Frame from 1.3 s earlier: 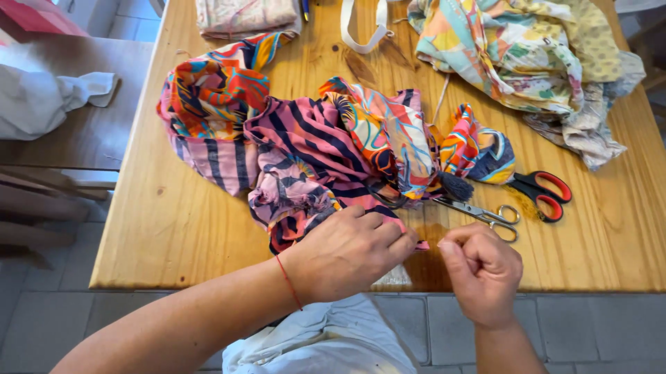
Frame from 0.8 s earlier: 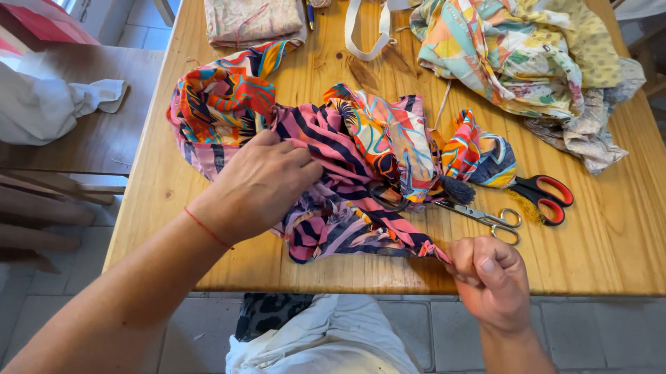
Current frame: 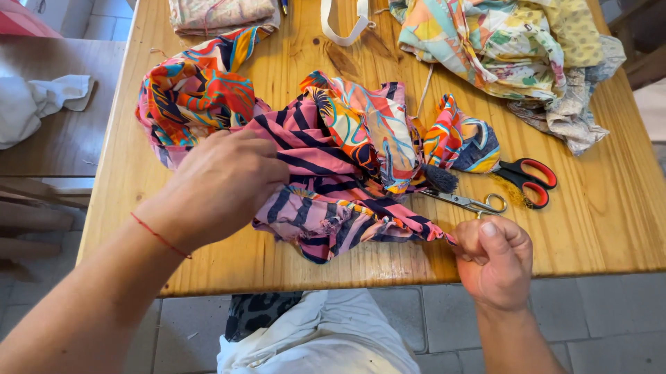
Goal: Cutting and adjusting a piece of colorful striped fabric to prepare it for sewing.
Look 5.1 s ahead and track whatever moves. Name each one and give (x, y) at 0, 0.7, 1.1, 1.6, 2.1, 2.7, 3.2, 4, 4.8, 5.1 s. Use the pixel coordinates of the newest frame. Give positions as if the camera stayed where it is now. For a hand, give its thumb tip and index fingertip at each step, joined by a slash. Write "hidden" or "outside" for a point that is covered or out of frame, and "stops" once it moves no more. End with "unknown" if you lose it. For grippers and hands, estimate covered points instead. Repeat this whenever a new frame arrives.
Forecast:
left hand: (278, 188)/(270, 194) (330, 225)/(330, 230) (297, 208)/(290, 214) (238, 180)/(240, 188) (394, 230)/(384, 231) (381, 232)/(380, 228) (367, 232)/(364, 234) (229, 190)/(232, 183) (429, 229)/(418, 228) (430, 232)/(427, 231)
right hand: (486, 226)/(493, 257) (493, 225)/(496, 257) (495, 222)/(498, 254) (498, 221)/(498, 255) (501, 221)/(498, 256) (499, 223)/(496, 256) (496, 219)/(496, 253) (503, 219)/(500, 251) (509, 217)/(500, 249) (502, 218)/(495, 248)

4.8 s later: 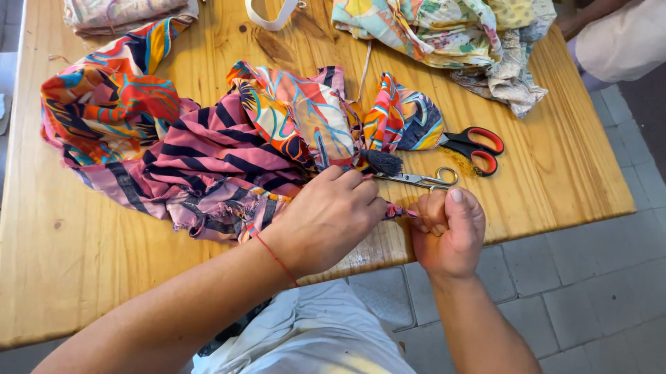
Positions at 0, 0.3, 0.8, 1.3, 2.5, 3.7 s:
pink and navy striped fabric with colorful print panels: (229, 149) (228, 148) (229, 150) (234, 154) (227, 150) (221, 165)
left hand: (378, 213)/(368, 214) (377, 216)/(374, 215) (299, 209)/(295, 223) (187, 199)/(172, 207) (331, 213)/(330, 220) (199, 204)/(171, 208)
right hand: (453, 190)/(449, 223) (447, 191)/(445, 222) (446, 190)/(447, 224) (443, 194)/(443, 225) (444, 193)/(446, 222) (391, 214)/(419, 236)

